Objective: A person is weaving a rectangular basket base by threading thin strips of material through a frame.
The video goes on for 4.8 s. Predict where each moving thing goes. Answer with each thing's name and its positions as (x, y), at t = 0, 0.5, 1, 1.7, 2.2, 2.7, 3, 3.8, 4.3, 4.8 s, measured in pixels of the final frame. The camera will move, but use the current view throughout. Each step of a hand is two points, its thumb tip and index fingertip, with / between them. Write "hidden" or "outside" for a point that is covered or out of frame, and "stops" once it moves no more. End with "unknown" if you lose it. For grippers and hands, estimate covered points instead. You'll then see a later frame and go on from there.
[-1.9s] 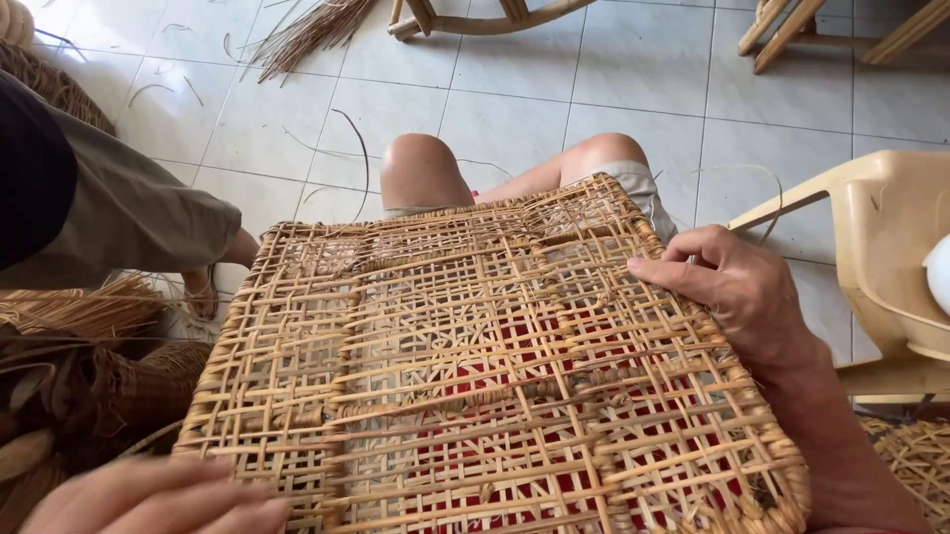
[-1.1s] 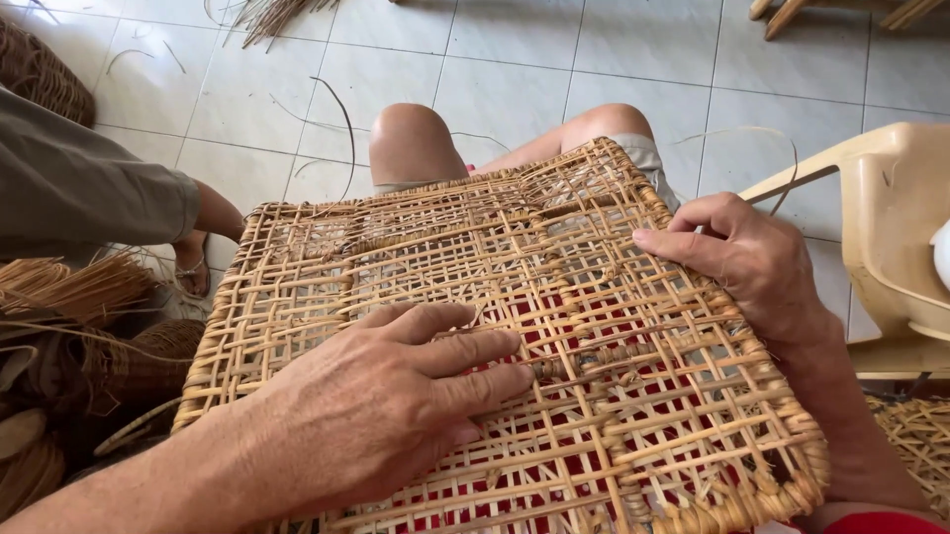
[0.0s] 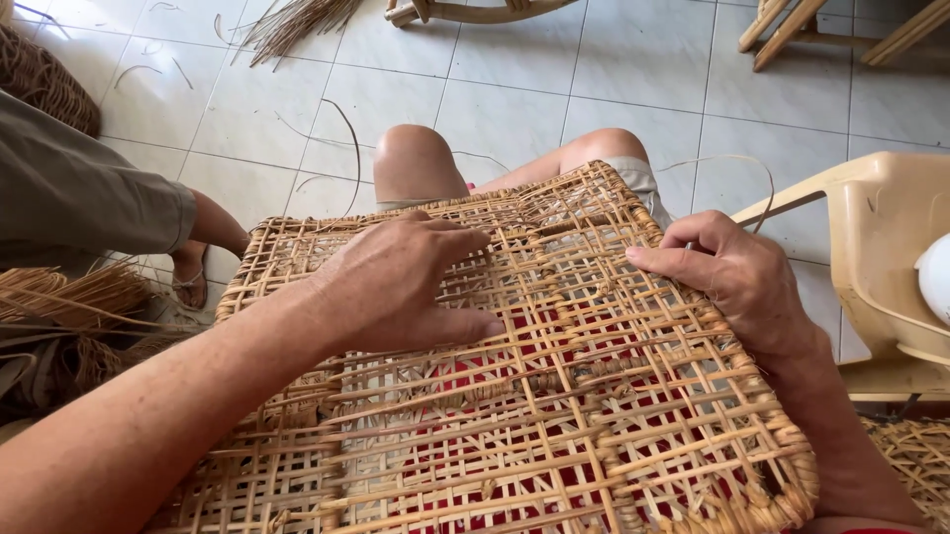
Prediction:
woven rattan basket base: (482, 368) (491, 361) (495, 357) (492, 361) (498, 356) (415, 170) (428, 226) (421, 242) (428, 229) (445, 218)
thin rattan strip: (763, 163) (759, 169) (755, 173) (768, 162) (821, 181) (720, 324) (710, 301) (689, 249) (702, 256) (685, 213)
left hand: (501, 327)/(466, 272) (521, 329)/(484, 256) (516, 327)/(500, 223) (445, 371)/(475, 233) (234, 451)/(209, 320) (107, 157)/(162, 207) (264, 214)/(289, 228) (312, 333)/(297, 305) (326, 337)/(321, 312) (338, 316)/(275, 284)
right hand: (660, 278)/(637, 250) (656, 274)/(637, 246) (654, 276)/(639, 247) (660, 263)/(639, 249) (685, 266)/(666, 228) (600, 157)/(596, 110) (537, 170)/(564, 167) (567, 237)/(582, 197) (582, 267)/(604, 243) (595, 275)/(601, 236)

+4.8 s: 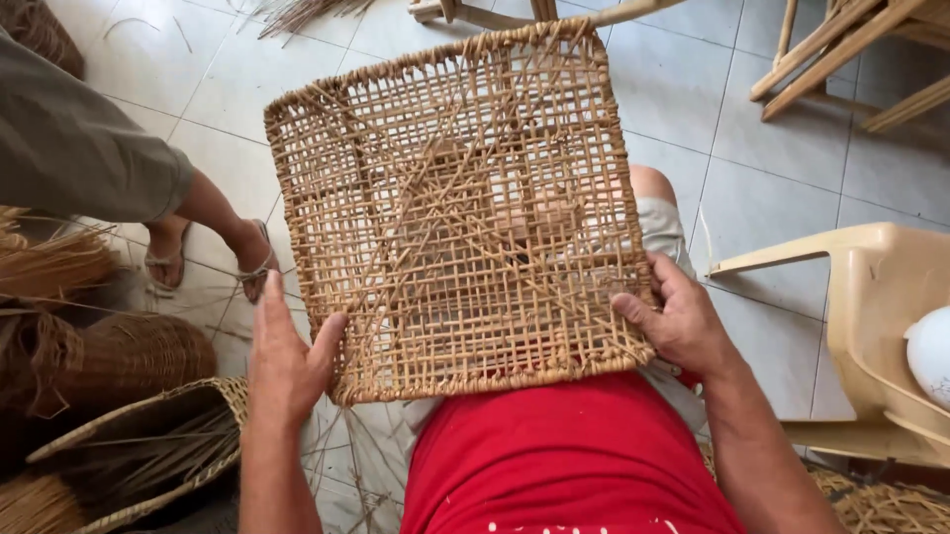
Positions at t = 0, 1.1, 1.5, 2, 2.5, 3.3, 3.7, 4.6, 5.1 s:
thin rattan strip: (708, 245) (690, 309) (679, 314) (678, 328) (683, 339) (690, 320) (694, 316) (710, 281) (712, 280)
left hand: (337, 311)/(272, 269) (612, 401)/(599, 394) (598, 438)/(616, 417) (624, 445)/(612, 430) (620, 434)/(617, 419) (628, 440)/(617, 429) (623, 433)/(618, 421) (459, 295)/(425, 217) (484, 393)/(478, 331)
right hand: (610, 296)/(617, 257) (611, 413)/(583, 331) (624, 416)/(606, 410) (629, 426)/(616, 417) (628, 417)/(625, 415) (630, 426)/(625, 418) (631, 420)/(628, 414) (634, 308)/(647, 267) (630, 322)/(630, 272)

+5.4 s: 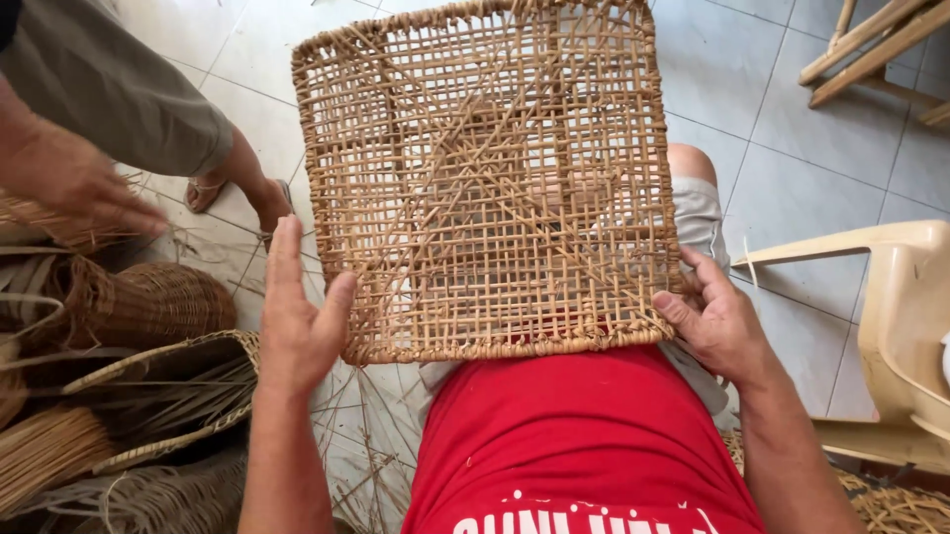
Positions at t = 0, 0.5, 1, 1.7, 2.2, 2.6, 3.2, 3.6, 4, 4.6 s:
woven rattan basket base: (490, 185) (484, 184) (479, 181) (484, 180) (489, 183) (488, 174) (505, 168) stops
thin rattan strip: (750, 264) (746, 249) (741, 232) (742, 234) (751, 243) (767, 238) (757, 257) (767, 295) (761, 291) (758, 282)
left hand: (349, 275)/(290, 215) (346, 244)/(273, 198) (455, 284)/(427, 224) (452, 287)/(428, 222) (474, 210)/(456, 136) (477, 197)/(459, 123) (567, 347)/(585, 295) (660, 403)/(656, 368) (645, 382)/(635, 368) (566, 378)/(567, 361)
right hand: (659, 298)/(677, 243) (627, 208)/(659, 147) (621, 183)/(654, 147) (644, 216)/(667, 176) (639, 244)/(661, 196) (655, 247)/(660, 203) (693, 260)/(699, 208) (634, 379)/(638, 299) (628, 400)/(623, 328) (659, 346)/(653, 363)

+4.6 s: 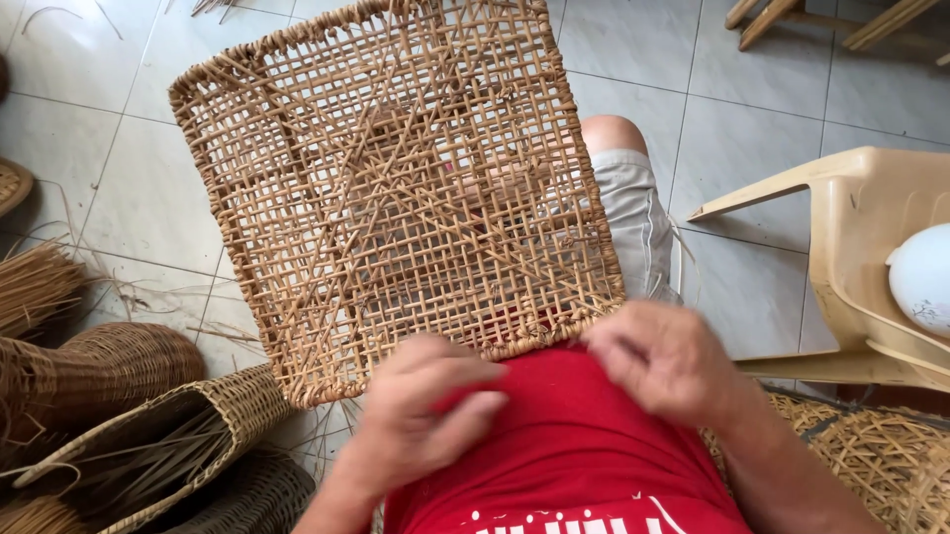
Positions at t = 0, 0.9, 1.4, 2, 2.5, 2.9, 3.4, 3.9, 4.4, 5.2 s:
woven rattan basket base: (401, 193) (392, 201) (400, 196) (400, 196) (399, 181) (415, 172) (420, 180) (417, 179) (393, 197) (425, 191)
thin rattan strip: (683, 260) (667, 271) (659, 276) (701, 263) (712, 247) (734, 244) (723, 259) (727, 280) stops
left hand: (502, 396)/(502, 377) (356, 408)/(365, 377) (411, 485)/(413, 428) (578, 387)/(549, 387) (577, 292)/(581, 238) (574, 283)/(580, 231) (570, 288)/(571, 239) (554, 290)/(555, 251) (562, 292)/(560, 254) (568, 302)/(562, 277)
right hand: (599, 339)/(596, 356) (522, 13)/(520, 22) (638, 169)/(633, 189) (585, 397)/(572, 377) (648, 297)/(637, 281) (654, 281)/(645, 265) (637, 269)/(622, 252) (622, 280)/(614, 258) (652, 293)/(635, 266) (634, 289)/(635, 268)

